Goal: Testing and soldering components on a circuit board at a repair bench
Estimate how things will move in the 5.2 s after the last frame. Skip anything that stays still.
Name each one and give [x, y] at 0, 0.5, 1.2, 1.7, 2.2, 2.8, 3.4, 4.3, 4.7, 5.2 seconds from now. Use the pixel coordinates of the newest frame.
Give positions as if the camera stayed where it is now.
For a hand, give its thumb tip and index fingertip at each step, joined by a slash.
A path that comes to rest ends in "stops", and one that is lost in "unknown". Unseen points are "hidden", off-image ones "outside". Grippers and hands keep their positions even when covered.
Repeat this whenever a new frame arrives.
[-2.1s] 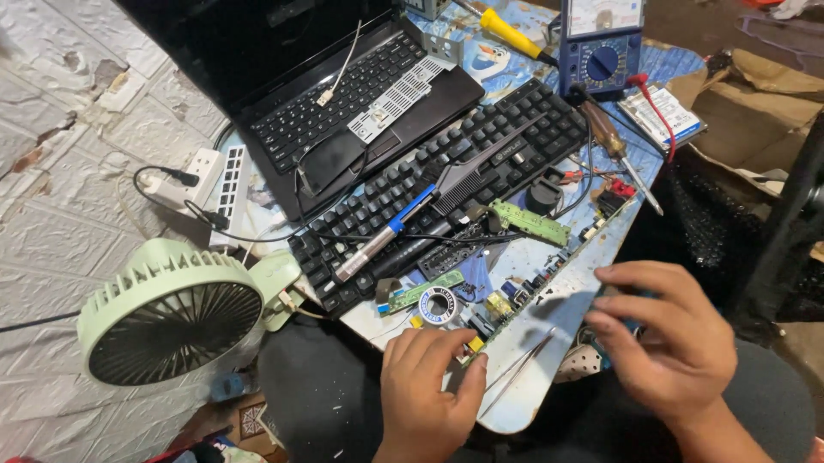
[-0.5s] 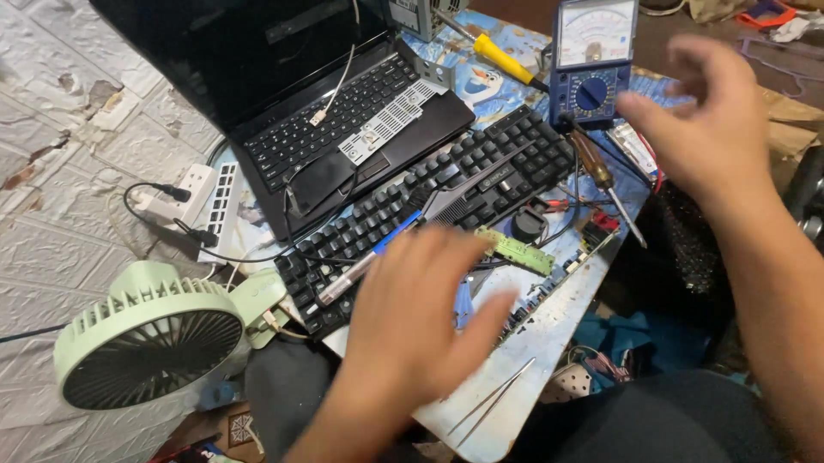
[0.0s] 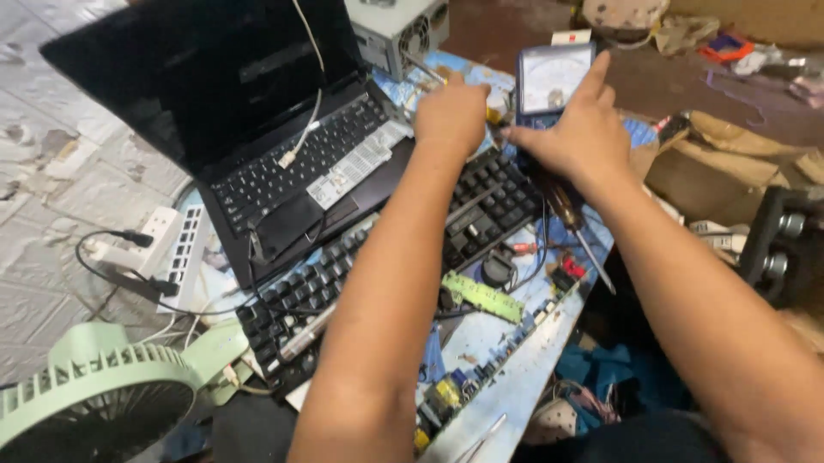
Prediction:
yellow-handled soldering iron: [484, 111] [462, 80] [457, 79] [506, 73] [588, 92] outside outside [671, 409] outside outside
small green and orange button board: [484, 297] [484, 297] [484, 297] [484, 297] [484, 297] [501, 307] [464, 274] [407, 223] stops
left hand: [476, 108]/[486, 95] [485, 106]/[488, 103] [468, 109]/[476, 90] [531, 113]/[544, 93] [635, 154]/[634, 147] [475, 291]/[482, 294] [437, 230]/[434, 231] [498, 384]/[512, 362] outside outside
right hand: [504, 132]/[611, 51] [527, 122]/[623, 37] [526, 128]/[618, 44] [722, 133]/[749, 109] [692, 230]/[755, 154] [665, 80]/outside [675, 113]/[610, 16] unknown

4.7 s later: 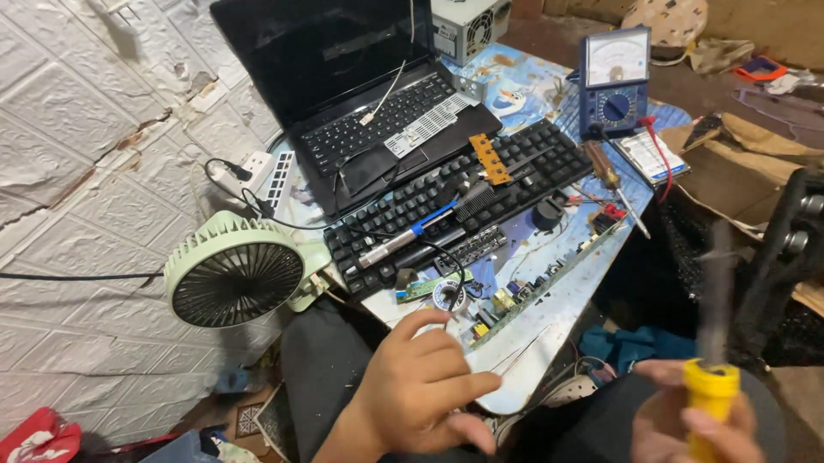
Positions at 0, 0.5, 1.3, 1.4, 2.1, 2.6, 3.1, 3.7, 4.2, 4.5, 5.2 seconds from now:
yellow-handled soldering iron: [711, 392] [602, 397] [609, 394] [609, 391] [610, 411] [603, 421] [588, 430] [587, 420] [580, 421] stops
left hand: [497, 437]/[499, 386] [485, 396]/[482, 377] [407, 381]/[411, 379] [419, 383]/[419, 379] [388, 383]/[404, 373] [438, 363]/[443, 343] [456, 369]/[464, 353] [474, 363]/[472, 359] [473, 357]/[472, 355] stops
right hand: [685, 418]/[681, 398] [617, 444]/[617, 403] [628, 441]/[619, 404] [632, 445]/[619, 403] [630, 447]/[609, 422] [624, 454]/[604, 431] [609, 455]/[598, 417] [606, 451]/[603, 423] [596, 446]/[591, 421] stops

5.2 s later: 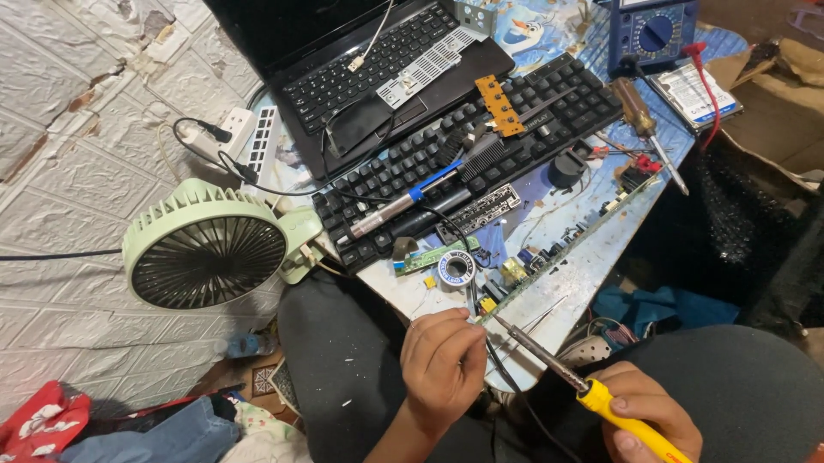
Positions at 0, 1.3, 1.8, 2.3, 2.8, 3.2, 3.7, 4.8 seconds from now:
left hand: [483, 334]/[480, 330] [484, 335]/[481, 329] [483, 333]/[479, 328] [485, 330]/[475, 329] [486, 335]/[479, 331] [486, 333]/[480, 331] [485, 333]/[477, 333] [502, 336]/[493, 341]

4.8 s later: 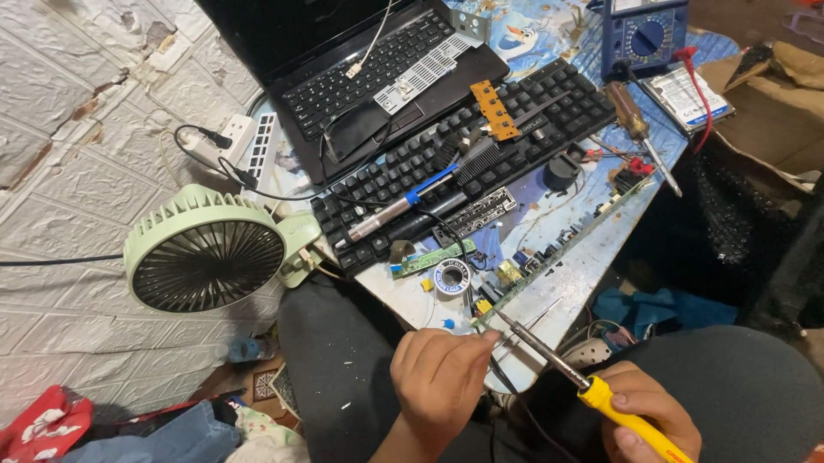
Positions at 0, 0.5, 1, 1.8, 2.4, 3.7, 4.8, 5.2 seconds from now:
yellow-handled soldering iron: [600, 397] [599, 397] [600, 398] [609, 396] [617, 398] [618, 387] [593, 385] [598, 382]
long green circuit board: [558, 250] [558, 250] [558, 250] [558, 250] [562, 249] [560, 231] stops
left hand: [499, 339]/[490, 344] [498, 340]/[493, 336] [497, 338]/[494, 335] [463, 332]/[463, 318] [482, 327]/[485, 300] [469, 309]/[474, 292] stops
right hand: [617, 427]/[613, 398] [615, 427]/[612, 398] [615, 427]/[612, 397] [627, 426]/[624, 398] [640, 425]/[635, 399] [639, 425]/[634, 388] [611, 422]/[608, 382] [618, 418]/[611, 379]

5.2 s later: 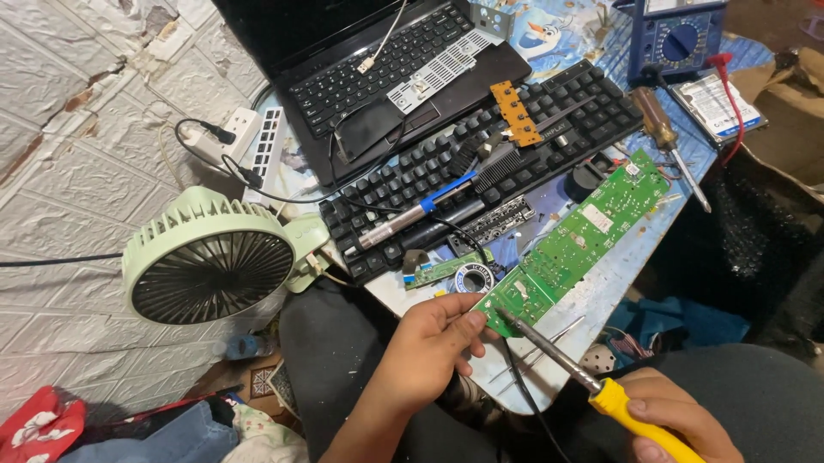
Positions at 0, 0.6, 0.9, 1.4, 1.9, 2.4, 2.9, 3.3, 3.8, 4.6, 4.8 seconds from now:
yellow-handled soldering iron: [613, 401] [618, 397] [616, 396] [615, 398] [620, 395] [620, 393] [621, 394] [632, 394] [630, 391] stops
left hand: [480, 314]/[482, 298] [481, 316]/[485, 301] [481, 317]/[485, 301] [481, 317]/[487, 300] [480, 315]/[487, 299] [480, 318]/[488, 301] [480, 321]/[487, 303] [482, 323]/[490, 306] [486, 325]/[478, 296] [466, 325]/[483, 311] [470, 322]/[483, 304]
right hand: [632, 439]/[627, 399] [632, 431]/[632, 393] [632, 430]/[632, 393] [630, 435]/[628, 396] [643, 422]/[637, 387] [644, 421]/[637, 386] [646, 420]/[638, 385] [661, 424]/[651, 388] [657, 419]/[648, 385] [656, 413]/[648, 378] [648, 408]/[641, 376]

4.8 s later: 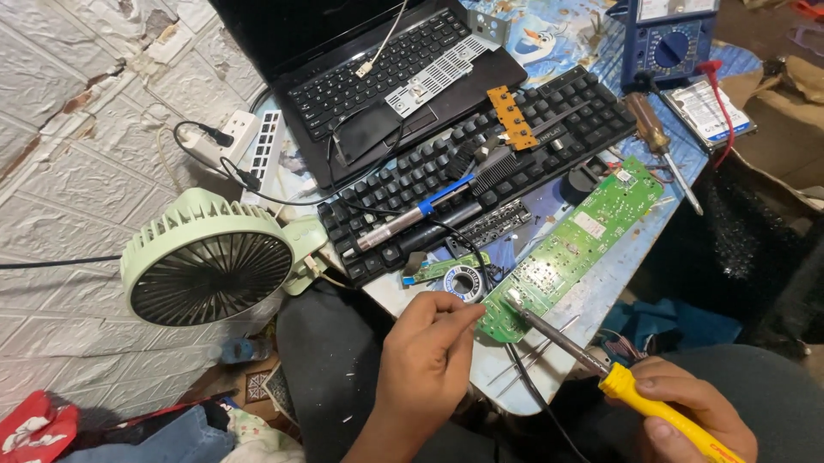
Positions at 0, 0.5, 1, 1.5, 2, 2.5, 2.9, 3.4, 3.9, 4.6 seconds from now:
left hand: [470, 323]/[483, 306] [471, 315]/[477, 289] [471, 314]/[478, 283] [472, 315]/[479, 282] [472, 316]/[481, 283] [460, 316]/[471, 285] [463, 323]/[475, 290] [463, 319]/[470, 283] [458, 313]/[468, 278] [452, 308]/[464, 278]

